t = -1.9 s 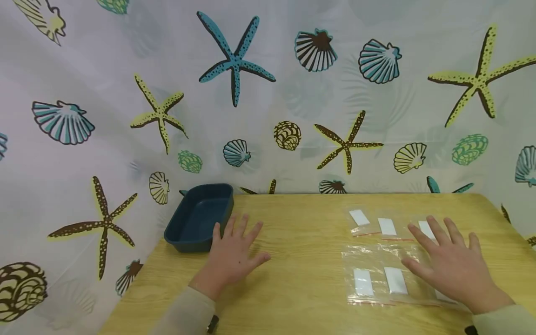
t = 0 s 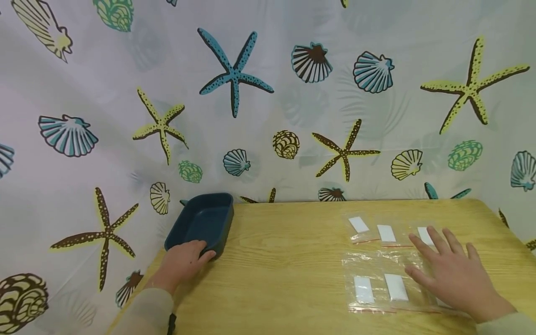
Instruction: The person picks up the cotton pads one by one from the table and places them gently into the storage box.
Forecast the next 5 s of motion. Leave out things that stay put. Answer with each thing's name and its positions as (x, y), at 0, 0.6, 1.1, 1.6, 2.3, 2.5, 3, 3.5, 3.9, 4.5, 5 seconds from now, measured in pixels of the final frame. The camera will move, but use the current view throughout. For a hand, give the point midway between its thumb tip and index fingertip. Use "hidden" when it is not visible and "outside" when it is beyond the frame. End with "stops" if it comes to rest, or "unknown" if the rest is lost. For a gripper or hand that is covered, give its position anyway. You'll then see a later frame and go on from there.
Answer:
dark blue storage box: (200, 225) (202, 226) (214, 230) (231, 233) (265, 242) (276, 244) (297, 247) (309, 248) stops
left hand: (204, 242) (206, 241) (215, 251) (231, 257) (267, 271) (276, 273) (298, 278) (308, 281) (311, 281) (312, 267) (286, 239)

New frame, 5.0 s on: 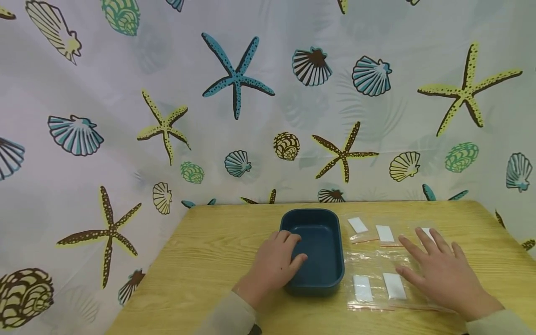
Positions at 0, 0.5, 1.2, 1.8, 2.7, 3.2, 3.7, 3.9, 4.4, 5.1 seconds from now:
cotton pad in clear bag: (425, 235) (425, 235) (425, 235) (425, 235) (425, 235) (426, 236) (426, 237) (426, 236) (429, 236) (403, 225)
left hand: (286, 239) (266, 230) stops
right hand: (370, 244) (369, 244) (375, 242) (390, 228) (397, 227) (395, 231) (397, 231) (396, 231) (400, 232) (374, 223)

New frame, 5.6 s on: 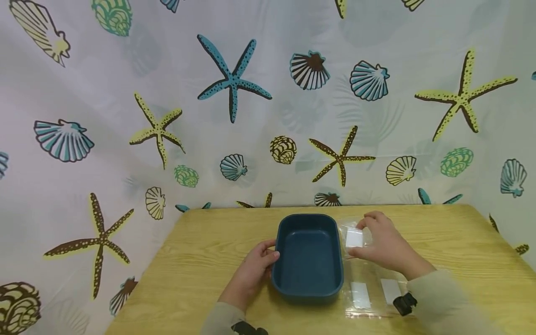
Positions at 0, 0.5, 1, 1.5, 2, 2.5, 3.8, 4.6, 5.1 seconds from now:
cotton pad in clear bag: (354, 238) (320, 243) (310, 269) stops
right hand: (330, 234) (301, 238) (293, 238) (307, 232) (332, 226) (347, 226) (356, 228) stops

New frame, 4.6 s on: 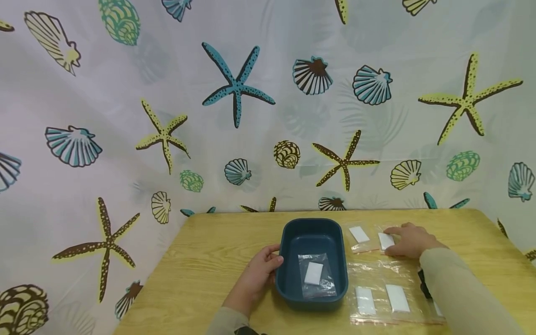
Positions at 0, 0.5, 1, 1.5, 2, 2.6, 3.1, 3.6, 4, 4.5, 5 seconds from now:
cotton pad in clear bag: (387, 241) (388, 241) (389, 243) (389, 243) (390, 242) (391, 241) (383, 232) (352, 235) (331, 242) (312, 253) (307, 264)
right hand: (359, 234) (360, 235) (361, 235) (362, 239) (363, 238) (362, 238) (354, 231) (328, 231) (308, 237) (292, 246) (293, 246)

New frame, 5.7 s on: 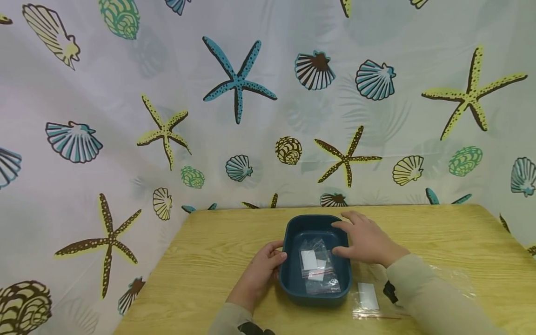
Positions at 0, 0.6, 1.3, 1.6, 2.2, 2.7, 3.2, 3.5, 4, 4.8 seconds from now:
right hand: (313, 230) (334, 219) (338, 222) (337, 223) (337, 226) (335, 227) (334, 228) (335, 230) (336, 229) (339, 220)

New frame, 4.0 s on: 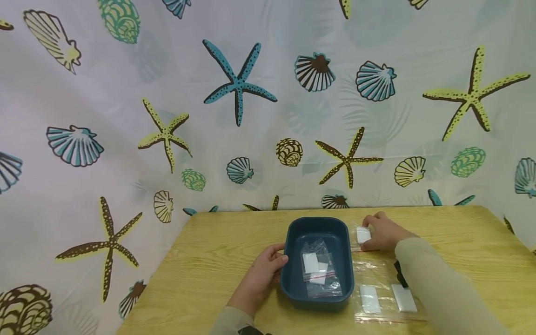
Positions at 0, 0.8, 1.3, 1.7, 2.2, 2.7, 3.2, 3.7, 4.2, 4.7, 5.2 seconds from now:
cotton pad in clear bag: (363, 234) (365, 224) (355, 226) (334, 240) (321, 250) (317, 253) (319, 269) stops
right hand: (338, 231) (341, 222) (331, 224) (312, 237) (301, 244) (298, 247) (299, 245) (306, 242) (327, 244) (346, 246) (363, 251)

